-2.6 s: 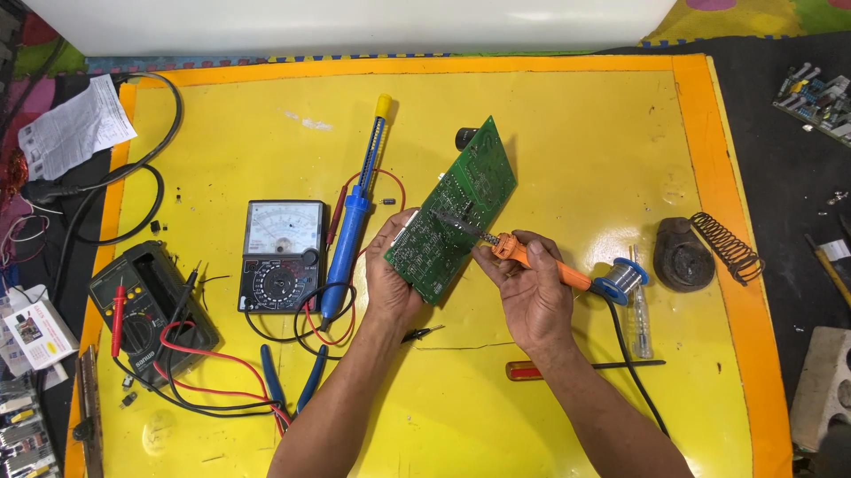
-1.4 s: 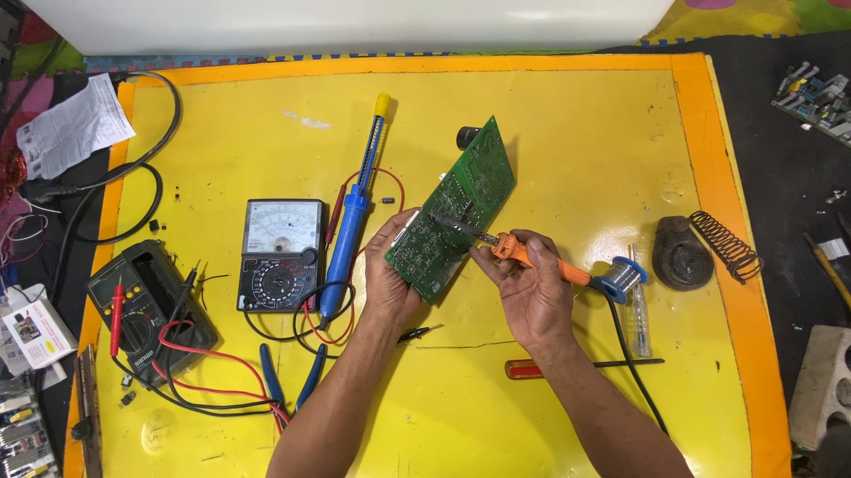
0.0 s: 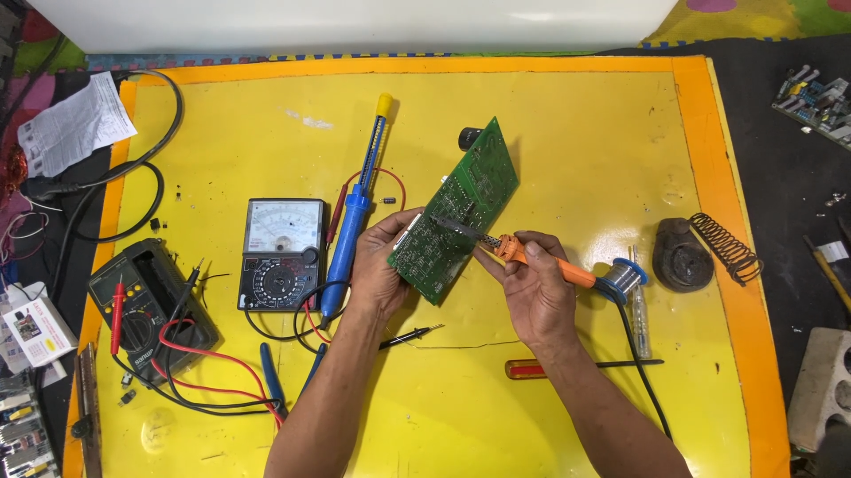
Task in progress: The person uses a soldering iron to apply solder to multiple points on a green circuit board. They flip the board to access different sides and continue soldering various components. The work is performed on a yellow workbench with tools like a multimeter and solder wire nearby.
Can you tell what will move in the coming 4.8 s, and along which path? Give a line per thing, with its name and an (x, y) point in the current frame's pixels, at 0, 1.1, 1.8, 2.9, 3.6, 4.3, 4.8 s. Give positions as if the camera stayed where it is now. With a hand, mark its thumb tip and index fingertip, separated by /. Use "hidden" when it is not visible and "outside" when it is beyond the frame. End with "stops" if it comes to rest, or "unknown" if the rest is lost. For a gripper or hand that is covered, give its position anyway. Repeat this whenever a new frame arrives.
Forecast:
orange soldering iron: (524, 254) (523, 256) (524, 257) (520, 261) (521, 258) (538, 268) (539, 257)
left hand: (425, 220)/(427, 210) (422, 213)/(426, 207) (422, 213)/(426, 209) (419, 214)/(423, 216) (423, 215)/(427, 215) (443, 238)/(445, 235) (456, 238)/(462, 230)
right hand: (529, 247)/(524, 235) (529, 249)/(524, 237) (527, 249)/(521, 236) (521, 253)/(519, 242) (526, 252)/(522, 241) (490, 297)/(527, 259) (501, 273)/(537, 246)

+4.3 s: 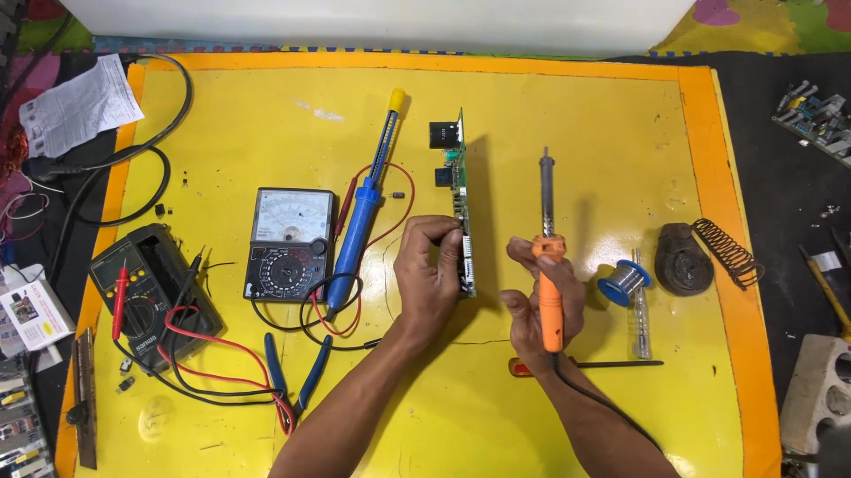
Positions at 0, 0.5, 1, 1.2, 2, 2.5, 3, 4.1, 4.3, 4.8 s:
green circuit board: (461, 203) (463, 208) (464, 201) (462, 204) (445, 229) (456, 252) (458, 245) (469, 245) stops
orange soldering iron: (549, 266) (548, 256) (563, 240) (558, 241) (568, 237) (598, 246) (547, 241) (552, 292) stops
left hand: (456, 233)/(458, 230) (469, 234)/(475, 226) (488, 249)/(496, 234) (482, 243)/(483, 217) (479, 279)/(410, 216) (409, 276)/(459, 242) (437, 251)/(443, 221) (435, 290)/(453, 210) stops
right hand: (500, 294)/(539, 257) (511, 270)/(548, 244) (525, 252)/(564, 227) (520, 251)/(558, 225) (547, 239)/(559, 214) (587, 247)/(593, 228) (526, 249)/(530, 230) (538, 283)/(542, 300) stops

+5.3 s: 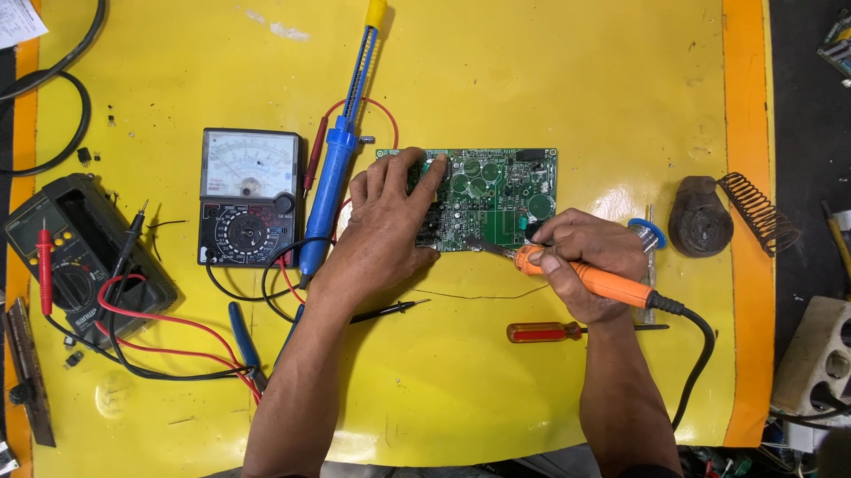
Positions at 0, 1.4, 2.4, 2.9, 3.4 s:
orange soldering iron: (565, 270) (565, 268) (845, 347) (801, 297) (801, 297)
red-handled screwdriver: (582, 329) (582, 329) (582, 329) (582, 329) (574, 305)
right hand: (547, 252)/(547, 270) (547, 249)/(555, 273) outside/(844, 343) (670, 303)/(681, 301) (538, 313)/(545, 286)

